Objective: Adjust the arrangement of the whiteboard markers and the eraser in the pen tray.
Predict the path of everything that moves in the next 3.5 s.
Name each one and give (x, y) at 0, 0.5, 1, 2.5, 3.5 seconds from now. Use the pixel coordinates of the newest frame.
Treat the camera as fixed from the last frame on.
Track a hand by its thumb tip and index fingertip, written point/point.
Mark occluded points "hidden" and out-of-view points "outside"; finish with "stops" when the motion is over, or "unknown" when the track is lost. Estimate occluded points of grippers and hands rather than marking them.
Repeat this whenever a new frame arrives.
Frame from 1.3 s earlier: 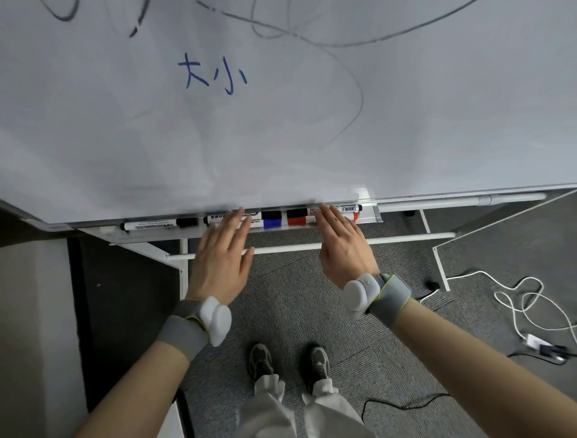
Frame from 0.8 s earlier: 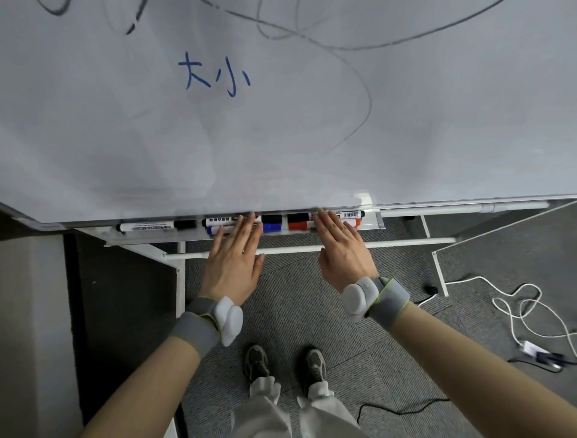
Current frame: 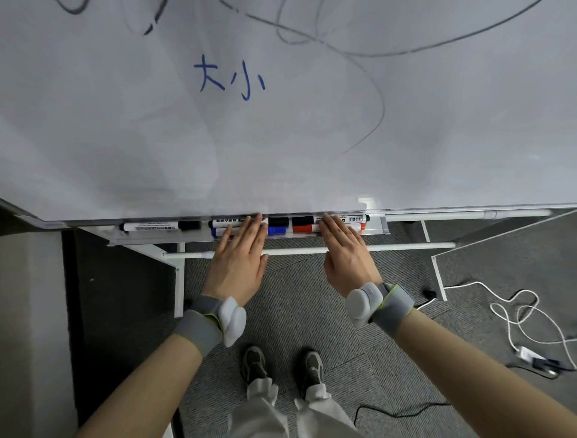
white marker with black cap: (331, 219) (331, 219) (330, 220) (322, 221) (318, 222)
white marker with red cap: (329, 228) (330, 227) (329, 228) (321, 230) (317, 231)
left hand: (265, 253)/(259, 225) (264, 252)/(260, 225) (208, 251)/(194, 226) (207, 250)/(207, 223) (186, 239)/(193, 224)
right hand: (330, 253)/(322, 221) (332, 253)/(322, 220) (321, 250)/(312, 217) (287, 255)/(279, 220) (259, 248)/(247, 211)

